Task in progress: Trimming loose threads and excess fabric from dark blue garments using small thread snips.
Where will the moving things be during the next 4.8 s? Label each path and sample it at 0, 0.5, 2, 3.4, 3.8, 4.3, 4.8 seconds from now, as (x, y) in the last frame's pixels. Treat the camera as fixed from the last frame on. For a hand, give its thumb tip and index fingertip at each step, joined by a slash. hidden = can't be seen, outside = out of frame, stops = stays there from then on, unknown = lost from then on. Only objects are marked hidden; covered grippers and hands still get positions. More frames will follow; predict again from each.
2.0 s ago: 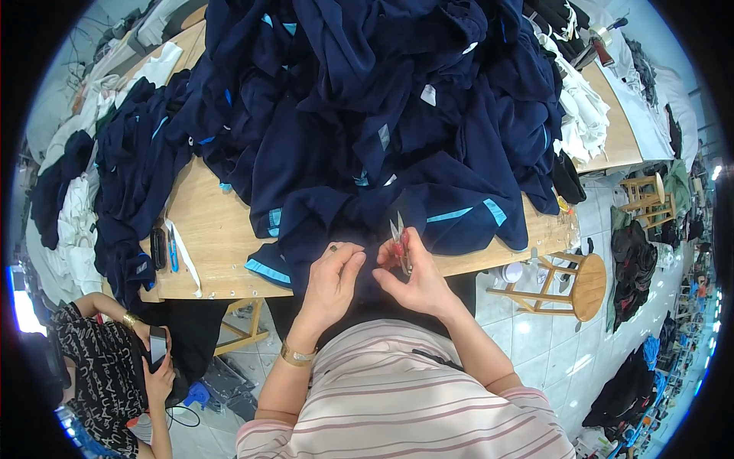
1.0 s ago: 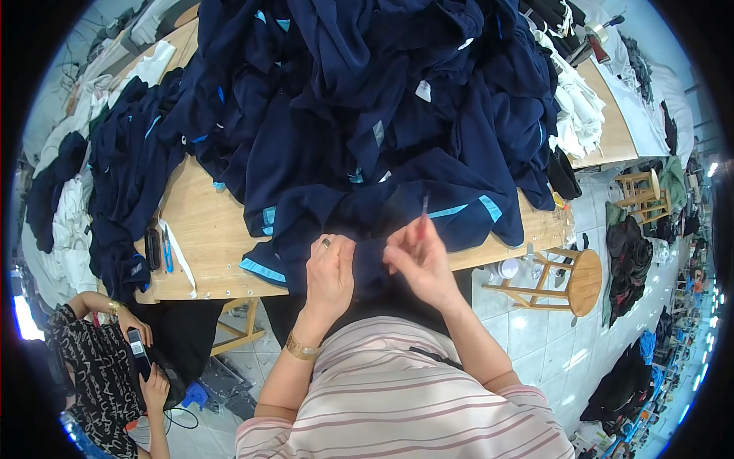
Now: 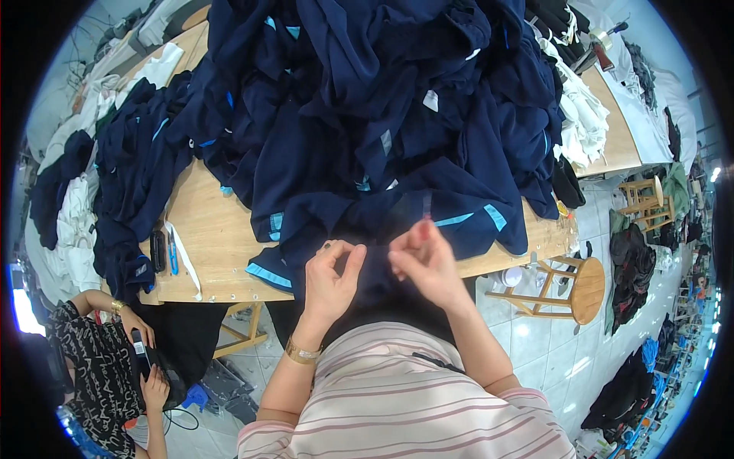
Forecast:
red-handled thread snips: (425, 225) (384, 239) (421, 208) (425, 221) (403, 235) stops
navy garment with light blue trim: (367, 238) (351, 229) (357, 213) (371, 211) (369, 211) (373, 213) (377, 214)
left hand: (359, 248)/(353, 258) (350, 235)/(345, 252) (336, 222)/(350, 216) (362, 230)/(354, 214) (358, 231)/(355, 213) (364, 233)/(359, 215) (368, 238)/(364, 220)
right hand: (392, 255)/(412, 242) (355, 262)/(381, 231) (386, 220)/(405, 215) (411, 236)/(427, 235) (389, 248)/(417, 245) (396, 249)/(421, 245) (392, 252)/(422, 249)

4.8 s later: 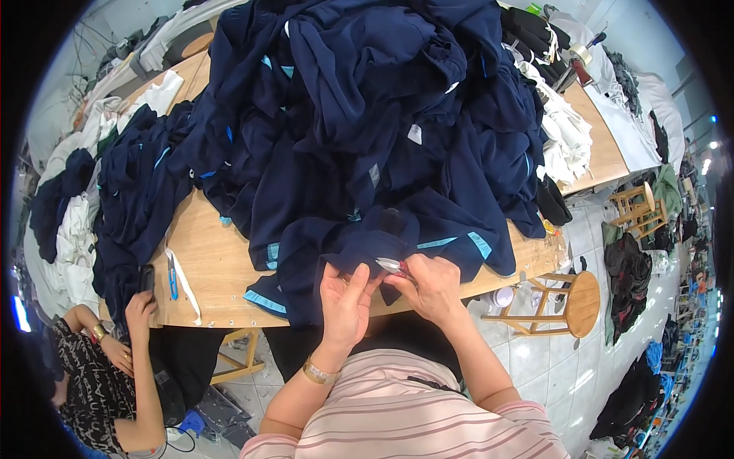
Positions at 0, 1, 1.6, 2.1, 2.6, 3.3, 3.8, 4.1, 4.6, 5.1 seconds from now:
red-handled thread snips: (397, 267) (395, 266) (424, 255) (413, 269) (414, 272) (399, 266) (413, 253) (395, 268) (393, 267) (400, 288)
right hand: (385, 280)/(413, 277) (386, 278)/(411, 275) (401, 257)/(410, 243) (401, 263)/(403, 254) (397, 261)/(398, 254) (384, 272)/(402, 270) (397, 264)/(405, 264) (384, 276)/(400, 273) (386, 276)/(402, 266) (377, 276)/(387, 258)

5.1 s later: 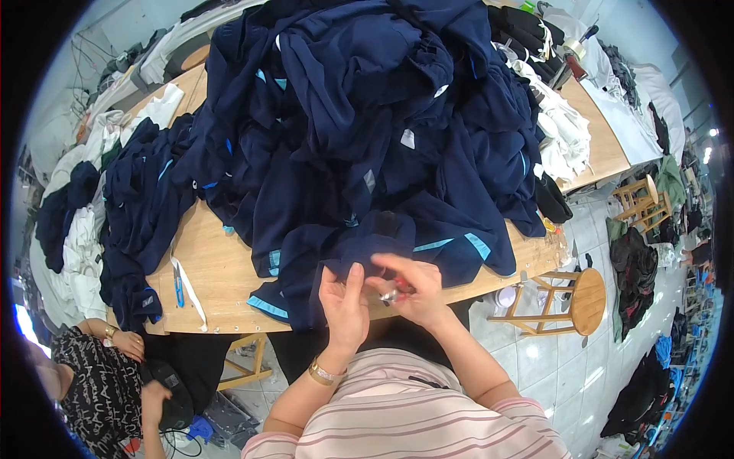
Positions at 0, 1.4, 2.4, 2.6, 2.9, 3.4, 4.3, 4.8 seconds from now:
red-handled thread snips: (397, 290) (417, 246) (386, 272) (372, 263) (377, 239) (417, 255) (407, 264) (403, 266)
navy garment with light blue trim: (367, 246) (371, 249) (376, 248) (390, 238) (393, 236) (371, 247) stops
left hand: (351, 266)/(352, 258) (358, 266)/(360, 256) (366, 269)/(378, 277) (351, 269)/(338, 249) (349, 264)/(350, 252) (358, 257)/(372, 255) (353, 256)/(364, 278) (357, 261)/(373, 261)
right hand: (374, 279)/(383, 262) (407, 253)/(407, 252) (383, 274)/(389, 259) (367, 267)/(375, 253) (363, 261)/(363, 259) (410, 270)/(407, 270) (398, 273)/(416, 266) (396, 275)/(415, 266)

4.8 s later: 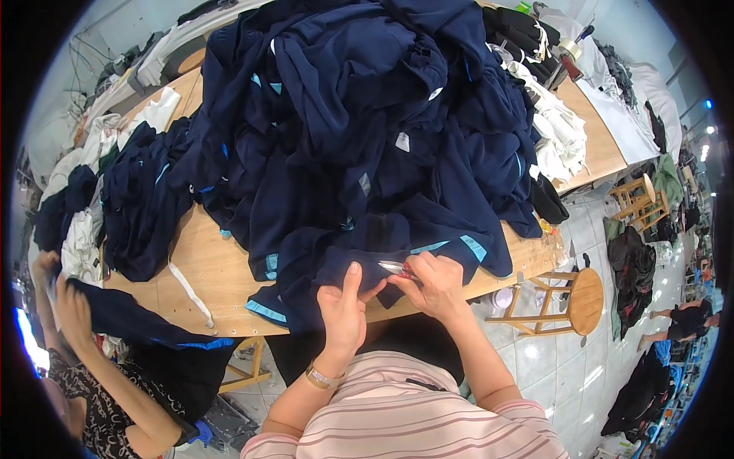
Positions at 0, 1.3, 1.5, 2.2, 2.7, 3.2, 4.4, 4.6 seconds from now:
red-handled thread snips: (398, 269) (397, 242) (397, 238) (397, 226) (397, 218) (421, 254) (400, 296) (421, 278)
navy garment with light blue trim: (365, 252) (335, 258) (319, 263) (287, 244) (321, 265) (373, 257) (369, 254) (369, 252)
left hand: (352, 264)/(368, 264) (352, 269)/(354, 262) (347, 262)/(348, 262) (318, 253)/(301, 245) (339, 258)/(343, 257) (376, 259)/(376, 255) (386, 259)/(385, 257) (386, 258)/(383, 254)
right hand: (392, 278)/(411, 268) (376, 255)/(386, 245) (367, 249)/(368, 233) (327, 245)/(332, 234) (369, 251)/(381, 244) (398, 263)/(415, 256) (407, 284)/(410, 277) (406, 279)/(415, 268)

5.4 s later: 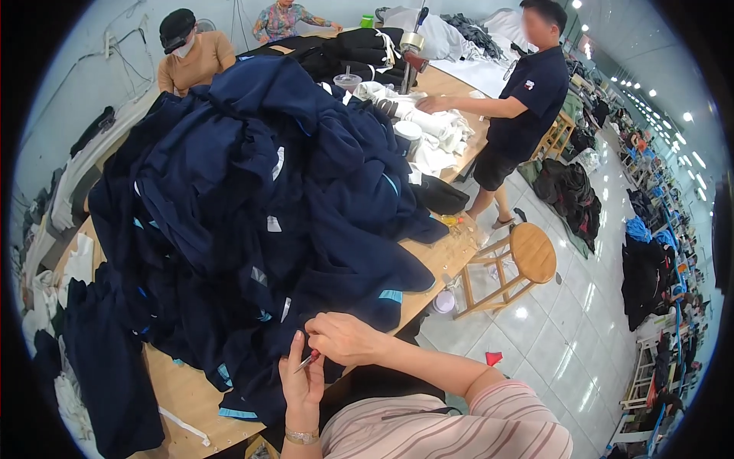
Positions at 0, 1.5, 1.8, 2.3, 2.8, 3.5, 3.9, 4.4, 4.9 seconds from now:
red-handled thread snips: (310, 359) (328, 333) (325, 332) (320, 324) (325, 381) (316, 347) (311, 386) (324, 407) (339, 357)
navy garment with light blue trim: (289, 333) (289, 338) (287, 336) (287, 337) (285, 347) (286, 333) (284, 340) (286, 366) (287, 339)
left hand: (297, 334)/(300, 338) (288, 339)/(293, 329) (290, 339)/(294, 329) (288, 343)/(293, 338) (285, 357)/(318, 365) (280, 347)/(287, 353) (277, 357)/(271, 360) (295, 390)/(298, 402) (247, 350)/(261, 339)
right hand: (316, 350)/(318, 342) (324, 345)/(342, 334) (324, 343)/(338, 333) (311, 340)/(312, 330) (326, 357)/(315, 354) (313, 354)/(305, 340) (313, 370)/(310, 362) (323, 388)/(316, 380) (320, 349)/(315, 337)

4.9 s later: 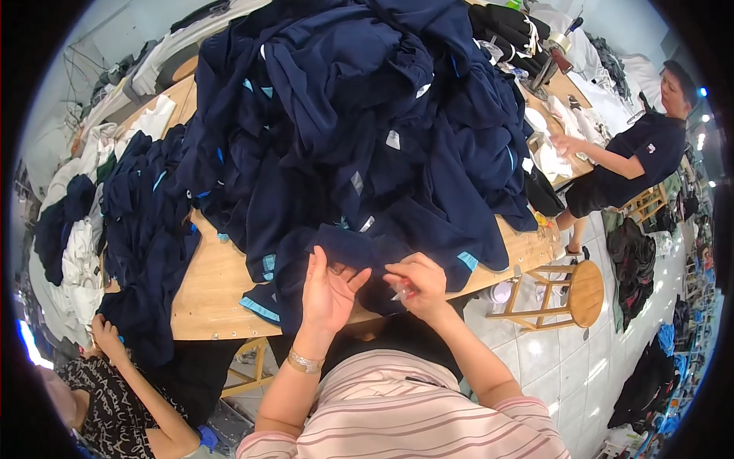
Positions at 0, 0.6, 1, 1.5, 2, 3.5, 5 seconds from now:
red-handled thread snips: (403, 293) (402, 270) (398, 235) (376, 231) (416, 209) (409, 249) (390, 267)
navy garment with light blue trim: (361, 252) (356, 251) (366, 251) (353, 250) (379, 250) (368, 254) (358, 252)
left hand: (316, 246)/(335, 241) (343, 255)/(351, 255) (350, 257)/(354, 253) (343, 259)/(346, 252) (354, 253)/(363, 259) (348, 257)/(360, 257) (342, 256)/(353, 256)
right hand: (386, 277)/(391, 262) (375, 265)/(380, 257) (380, 249)/(383, 250) (364, 239)/(376, 243) (402, 216)/(406, 219) (400, 262)/(405, 255) (380, 279)/(404, 273)

